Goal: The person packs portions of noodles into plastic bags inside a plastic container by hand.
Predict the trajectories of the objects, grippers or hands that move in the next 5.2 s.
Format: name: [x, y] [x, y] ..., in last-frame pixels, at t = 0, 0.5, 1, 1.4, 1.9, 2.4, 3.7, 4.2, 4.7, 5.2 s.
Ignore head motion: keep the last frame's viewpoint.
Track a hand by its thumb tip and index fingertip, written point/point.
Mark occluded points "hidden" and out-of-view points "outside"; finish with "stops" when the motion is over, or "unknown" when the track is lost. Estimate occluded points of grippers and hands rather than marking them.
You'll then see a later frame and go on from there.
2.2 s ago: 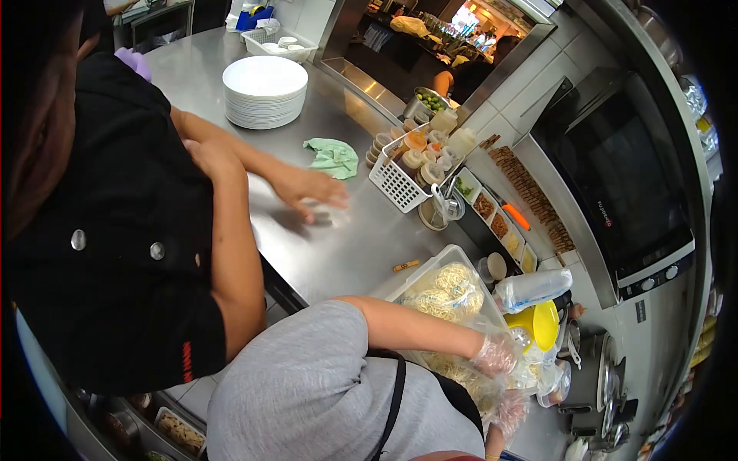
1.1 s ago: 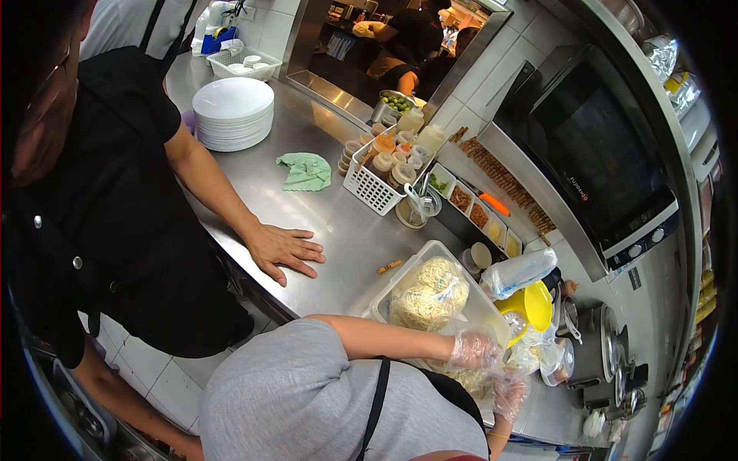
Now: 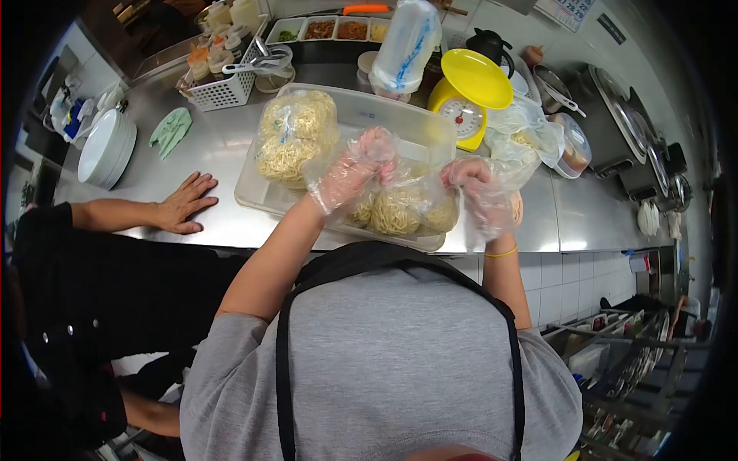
clear plastic bag of noodle portions: [401, 203] [403, 210] [405, 205] [399, 211] [391, 206] [393, 205] [401, 209] [396, 207] [384, 203] [384, 204]
left hand: [385, 147]/[387, 154] [412, 160]/[405, 152] [406, 179]/[406, 174] [411, 184]/[406, 184] [373, 129]/[397, 146] [397, 170]/[398, 139] [409, 180]/[401, 151] [403, 176]/[416, 153] [402, 163]/[405, 141] [383, 180]/[394, 165]
right hand: [456, 198]/[452, 183] [432, 192]/[425, 180] [427, 175]/[430, 164] [419, 202]/[418, 175] [428, 176]/[422, 168] [428, 183]/[420, 172] [421, 194]/[420, 176] [429, 176]/[430, 170] [416, 203]/[415, 185] [415, 185]/[406, 176]

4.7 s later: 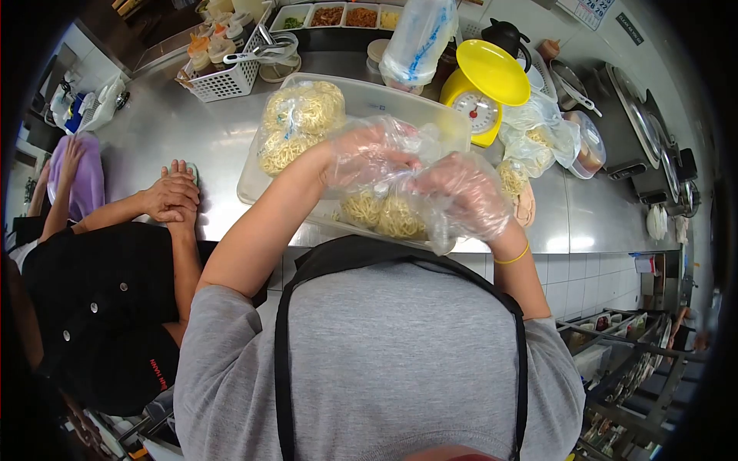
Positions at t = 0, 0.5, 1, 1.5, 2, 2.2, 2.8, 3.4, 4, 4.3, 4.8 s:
left hand: [415, 166]/[418, 140] [393, 182]/[406, 165] [394, 178]/[401, 161] [389, 180]/[393, 160] [396, 137]/[412, 139] [380, 150]/[400, 145] [414, 192]/[420, 173] [418, 160]/[409, 155] [411, 195]/[429, 128] [410, 173]/[417, 142] [405, 182]/[416, 159]
right hand: [429, 209]/[428, 190] [428, 189]/[420, 180] [427, 195]/[419, 185] [443, 170]/[454, 144] [484, 167]/[462, 144] [470, 165]/[460, 167] [430, 216]/[429, 166] [448, 176]/[439, 160] [438, 175]/[437, 162] [438, 188]/[433, 177] [427, 194]/[417, 180]

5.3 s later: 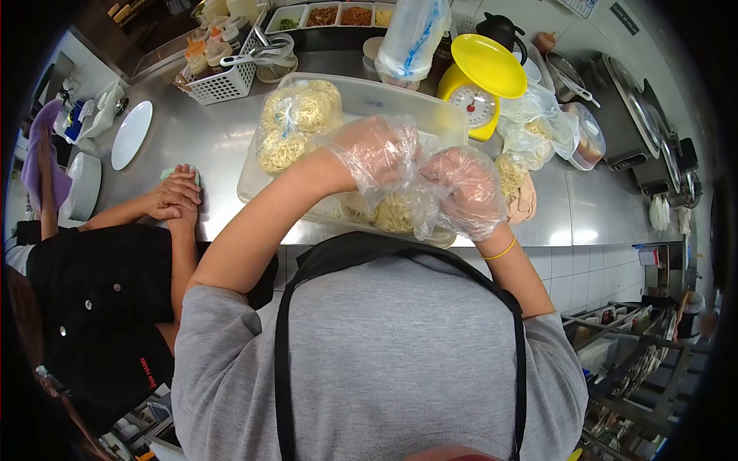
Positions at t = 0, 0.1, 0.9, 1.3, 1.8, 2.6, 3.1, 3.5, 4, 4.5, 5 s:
clear plastic bag of noodle portions: [394, 207] [396, 207] [407, 201] [397, 210] [409, 206] [410, 203] [410, 199] [403, 207] [389, 209] [398, 208] [408, 203]
left hand: [402, 175]/[409, 151] [405, 173]/[408, 156] [398, 183]/[401, 167] [397, 185]/[407, 166] [385, 180]/[398, 159] [426, 168]/[426, 172] [415, 161]/[403, 171] [414, 162]/[406, 174] [411, 156]/[414, 172] [413, 161]/[407, 173] [403, 181]/[409, 161]
right hand: [436, 179]/[428, 169] [437, 182]/[429, 174] [438, 189]/[446, 153] [447, 194]/[422, 182] [452, 197]/[448, 188] [441, 164]/[440, 153] [465, 181]/[474, 158] [444, 201]/[428, 183] [443, 188]/[431, 178] [449, 191]/[434, 171] [456, 207]/[448, 191]

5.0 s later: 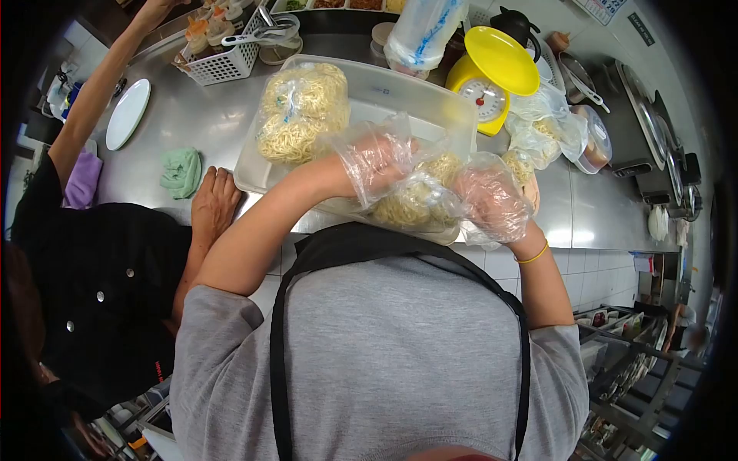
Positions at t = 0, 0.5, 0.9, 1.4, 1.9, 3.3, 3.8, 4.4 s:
clear plastic bag of noodle portions: [413, 198] [405, 206] [425, 210] [423, 212] [415, 205] [405, 204] stops
left hand: [409, 175]/[416, 154] [416, 176]/[425, 161] [416, 190]/[429, 163] [426, 179]/[437, 158] [419, 172]/[410, 152] [413, 170]/[426, 155] [418, 169]/[422, 150] [420, 165]/[418, 152]
right hand: [462, 205]/[455, 188] [435, 200]/[431, 202] [447, 178]/[438, 174] [433, 193]/[430, 172] [439, 176]/[436, 170] [435, 194]/[434, 179] [440, 180]/[445, 168] [436, 177]/[439, 162]

